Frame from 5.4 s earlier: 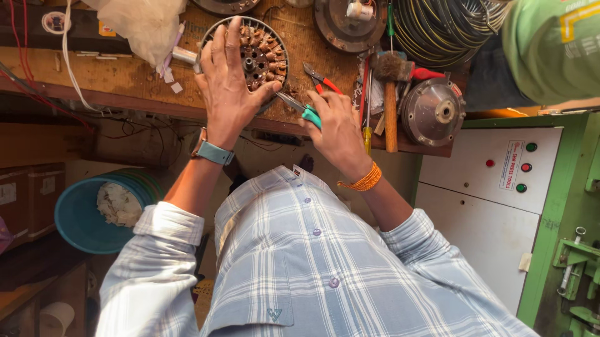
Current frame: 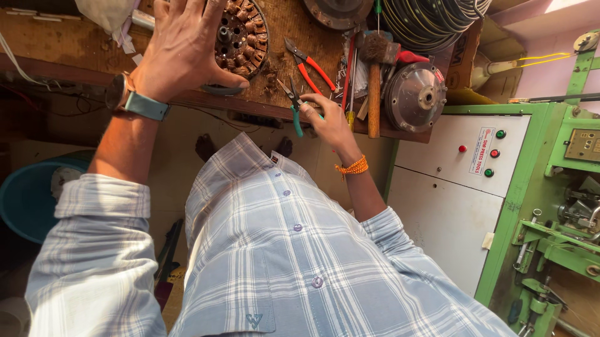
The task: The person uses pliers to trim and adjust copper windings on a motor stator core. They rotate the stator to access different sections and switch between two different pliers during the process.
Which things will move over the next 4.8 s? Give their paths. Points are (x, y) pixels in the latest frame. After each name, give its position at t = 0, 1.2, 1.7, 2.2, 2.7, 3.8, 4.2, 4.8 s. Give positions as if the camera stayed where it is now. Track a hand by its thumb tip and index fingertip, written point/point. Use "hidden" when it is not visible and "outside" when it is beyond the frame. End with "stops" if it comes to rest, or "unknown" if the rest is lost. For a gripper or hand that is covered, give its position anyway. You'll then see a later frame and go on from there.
round motor stator with copper windings: (224, 39) (220, 43) (218, 43) (214, 39) (215, 40) (218, 43) (219, 49) (213, 46)
teal-handled long-nose pliers: (297, 104) (280, 112) (273, 108) (270, 103) (277, 106) (318, 102) (300, 100) (291, 105)
left hand: (243, 87)/outside (164, 15)/outside (168, 17)/outside (248, 88)/outside (261, 90)/(220, 4) (226, 90)/(227, 3) (227, 96)/outside (222, 52)/outside
right hand: (302, 105)/(302, 96) (283, 121)/(284, 104) (276, 118)/(277, 101) (269, 115)/(273, 94) (270, 117)/(282, 98) (317, 110)/(299, 118) (282, 94)/(298, 107) (296, 115)/(299, 98)

